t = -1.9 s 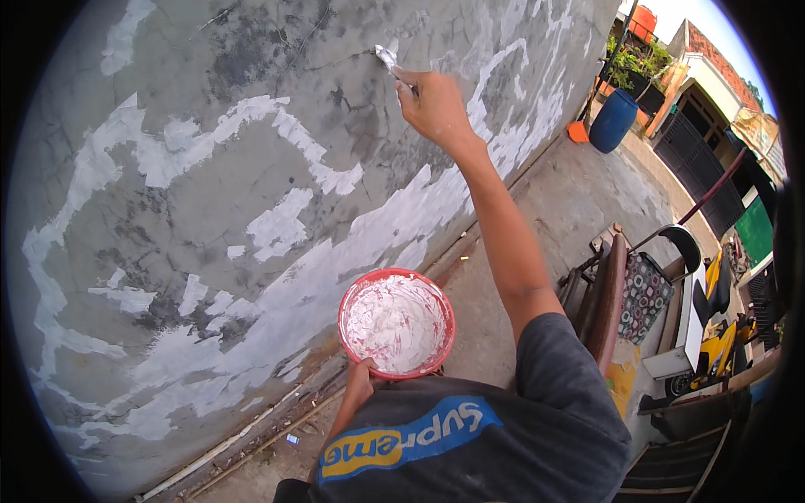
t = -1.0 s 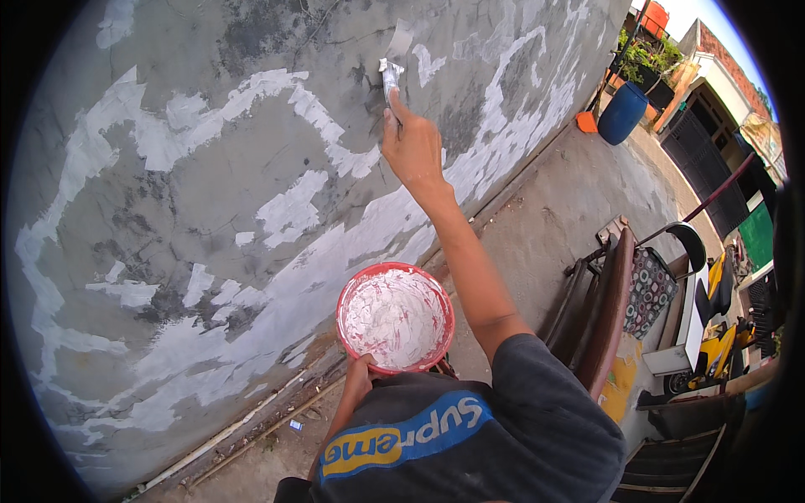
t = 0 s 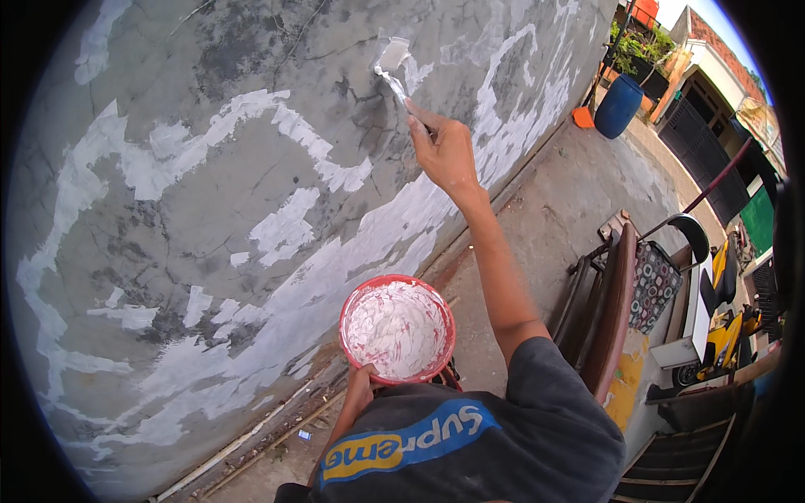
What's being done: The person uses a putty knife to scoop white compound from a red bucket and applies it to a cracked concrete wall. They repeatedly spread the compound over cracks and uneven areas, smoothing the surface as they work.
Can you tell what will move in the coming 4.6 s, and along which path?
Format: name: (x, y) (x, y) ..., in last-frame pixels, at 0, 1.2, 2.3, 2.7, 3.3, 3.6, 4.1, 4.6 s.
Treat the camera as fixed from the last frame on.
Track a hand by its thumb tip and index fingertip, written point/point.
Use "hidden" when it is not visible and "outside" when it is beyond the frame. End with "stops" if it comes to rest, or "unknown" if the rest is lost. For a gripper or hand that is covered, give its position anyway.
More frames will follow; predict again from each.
narrow putty knife with yellow handle: (404, 98) (420, 76) (387, 70) (409, 41) (368, 77) (368, 98) (355, 96) (373, 109)
right hand: (413, 117)/(414, 97) (416, 77)/(416, 78) (384, 92)/(386, 69) (414, 62)/(410, 45) (366, 101)/(366, 76) (378, 112)/(375, 88) (372, 104)/(366, 88) (376, 126)/(376, 101)

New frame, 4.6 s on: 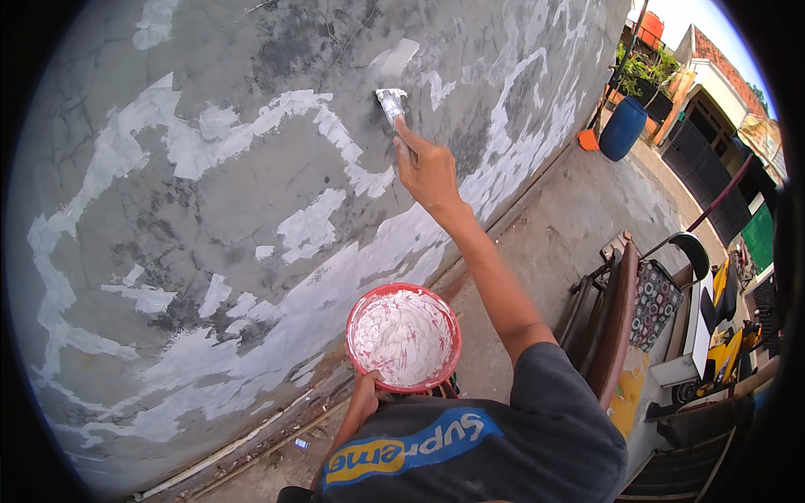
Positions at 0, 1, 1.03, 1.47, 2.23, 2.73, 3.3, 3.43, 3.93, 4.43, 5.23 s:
red bucket of white compound: (402, 338) (392, 318) (391, 318) (408, 321) (419, 309) (423, 307) (406, 325) (397, 330) (376, 344) (365, 355) (383, 336)
narrow putty knife with yellow handle: (398, 122) (453, 329) (455, 332) (485, 334) (488, 297) (480, 318) (444, 263) (446, 202) (402, 114) (355, 106) (409, 69)
left hand: (380, 380)/(374, 361) (370, 365)/(370, 348) (369, 365)/(368, 348) (388, 369)/(376, 348) (402, 358)/(379, 336) (410, 351)/(381, 325) (399, 369)/(386, 353) (391, 375)/(379, 360) (367, 388)/(356, 372) (350, 396)/(342, 379) (362, 376)/(353, 355)
right hand: (400, 138)/(401, 115) (466, 336)/(446, 327) (468, 339)/(449, 331) (503, 338)/(483, 336) (502, 295)/(485, 287) (494, 318)/(476, 313) (457, 267)/(439, 253) (452, 213)/(442, 196) (409, 136)/(415, 100) (356, 140)/(355, 104) (420, 83)/(429, 91)

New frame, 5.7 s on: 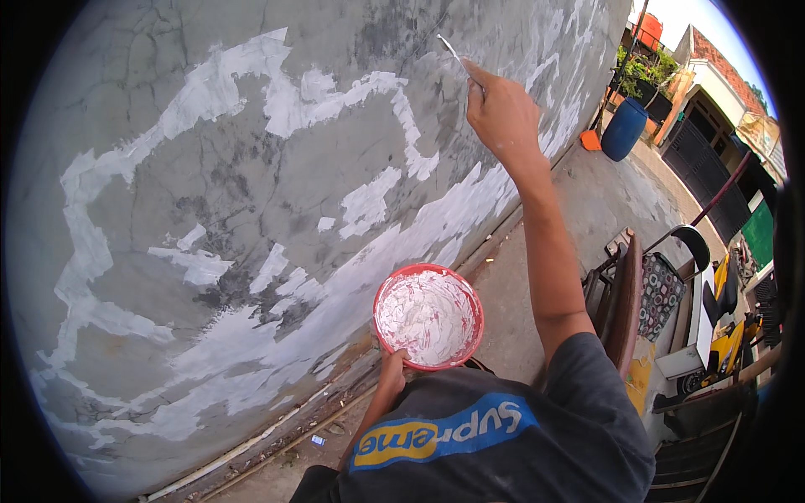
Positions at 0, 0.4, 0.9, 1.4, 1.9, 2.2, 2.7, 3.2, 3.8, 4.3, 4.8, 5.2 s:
red bucket of white compound: (428, 317) (420, 324) (425, 325) (435, 320) (439, 309) (439, 303) (444, 282) (420, 293) (430, 295) (427, 302) (421, 309) (412, 308)
narrow putty knife with yellow handle: (462, 63) (439, 99) (421, 123) (413, 119) (449, 84) (448, 64) (463, 153) (489, 269) (479, 262) (481, 291) (480, 251) (467, 61)
left hand: (406, 357)/(396, 336) (401, 363)/(391, 344) (404, 362)/(393, 342) (413, 358)/(405, 341) (418, 350)/(407, 331) (423, 344)/(412, 327) (432, 330)/(423, 314) (420, 342)/(404, 329) (426, 346)/(387, 326) (423, 349)/(385, 331) (420, 356)/(402, 343) (406, 356)/(391, 339)
right hand: (471, 91)/(465, 66) (452, 120)/(444, 99) (432, 142)/(429, 111) (425, 150)/(417, 113) (461, 90)/(445, 87) (458, 62)/(457, 71) (480, 159)/(460, 156) (506, 265)/(489, 267) (488, 257)/(485, 254) (487, 286)/(486, 284) (488, 244)/(470, 250) (470, 92)/(467, 62)

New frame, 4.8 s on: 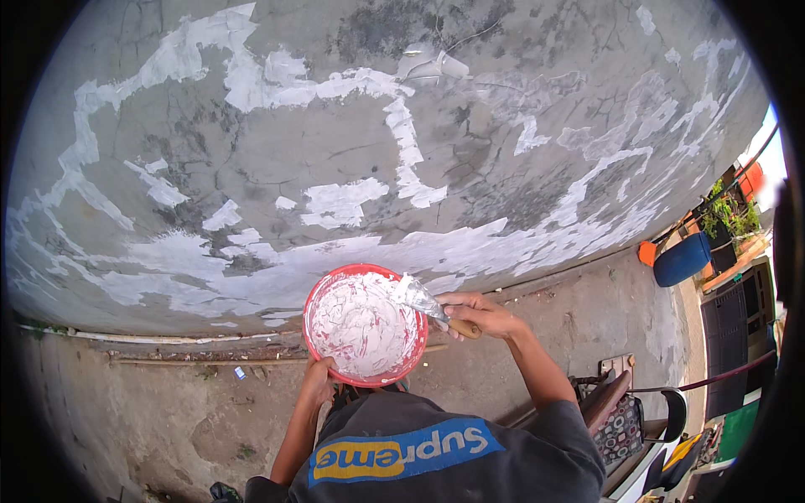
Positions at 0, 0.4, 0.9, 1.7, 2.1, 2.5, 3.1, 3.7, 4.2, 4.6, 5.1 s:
red bucket of white compound: (365, 324) (359, 318) (341, 320) (350, 321) (347, 323) (346, 326) (349, 329) (361, 330) (380, 329) (394, 326) (387, 321)
narrow putty knife with yellow handle: (435, 309) (508, 97) (450, 103) (453, 85) (431, 86) (427, 104) (429, 105) (515, 68) (535, 92) (519, 63) (512, 71)
left hand: (334, 364)/(331, 342) (325, 356)/(325, 333) (305, 351)/(306, 326) (310, 349)/(313, 323) (308, 350)/(312, 324) (305, 354)/(311, 329) (309, 354)/(314, 332) (322, 358)/(325, 335) (344, 360)/(344, 335) (358, 359)/(359, 341) (356, 358)/(354, 338)
right hand: (446, 308)/(428, 302) (492, 136)/(508, 98) (451, 144)/(467, 100) (448, 137)/(460, 96) (431, 141)/(443, 98) (422, 158)/(426, 114) (436, 157)/(434, 112) (541, 110)/(518, 65) (560, 135)/(540, 89) (554, 109)/(523, 67) (543, 115)/(514, 75)

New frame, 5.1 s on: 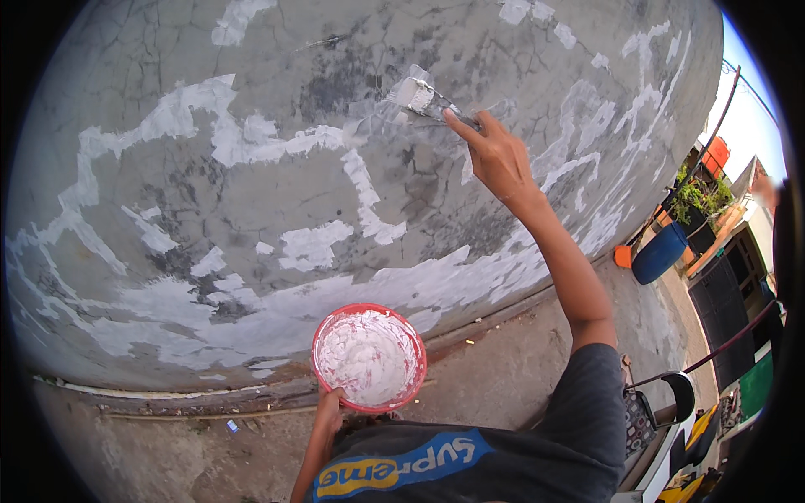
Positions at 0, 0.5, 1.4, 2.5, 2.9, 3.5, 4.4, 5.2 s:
red bucket of white compound: (369, 357) (367, 355) (369, 351) (376, 353) (373, 353) (359, 356) (329, 360) (358, 360)
narrow putty knife with yellow handle: (444, 109) (444, 97) (454, 79) (467, 54) (501, 71) (427, 113) (411, 108) (361, 148)
left hand: (343, 395)/(340, 377) (343, 392)/(339, 374) (346, 389)/(339, 369) (352, 388)/(347, 371) (349, 390)/(342, 370) (333, 388)/(333, 372) (297, 387)/(302, 373) (320, 387)/(324, 365)
right hand: (477, 142)/(445, 113) (484, 128)/(450, 99) (492, 113)/(458, 85) (516, 85)/(475, 60) (531, 98)/(501, 71) (439, 153)/(436, 110) (401, 138)/(418, 112) (364, 172)/(380, 137)

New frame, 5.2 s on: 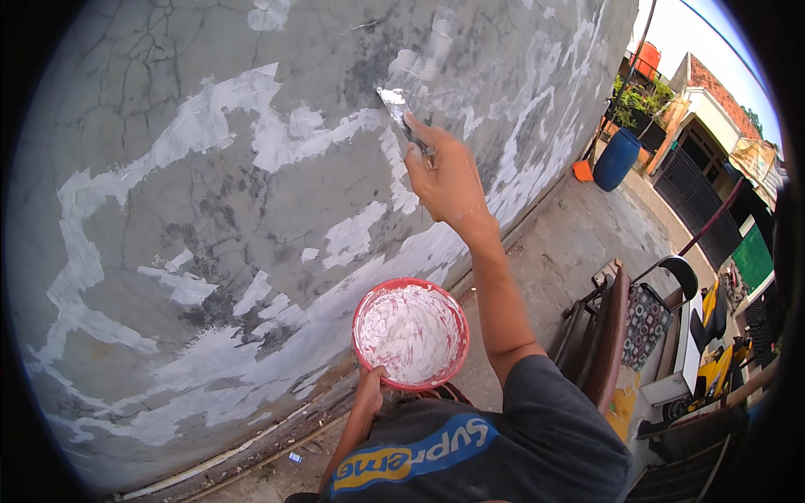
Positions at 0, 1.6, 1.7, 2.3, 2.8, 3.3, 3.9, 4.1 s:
red bucket of white compound: (410, 333) (421, 335) (422, 334) (426, 330) (422, 331) (416, 332) (439, 326) (440, 325)
narrow putty knife with yellow handle: (405, 122) (421, 139) (431, 123) (450, 109) (463, 107) (450, 100) (456, 101) (439, 100)
left hand: (386, 373)/(379, 351) (396, 373)/(385, 352) (397, 372)/(386, 352) (401, 368)/(392, 347) (399, 370)/(390, 351) (396, 371)/(388, 356) (428, 365)/(421, 354) (429, 364)/(417, 352)
right hand: (417, 144)/(419, 109) (426, 160)/(426, 127) (439, 144)/(439, 114) (444, 137)/(442, 109) (457, 135)/(455, 108) (466, 128)/(454, 100) (479, 133)/(458, 104) (468, 132)/(443, 104)

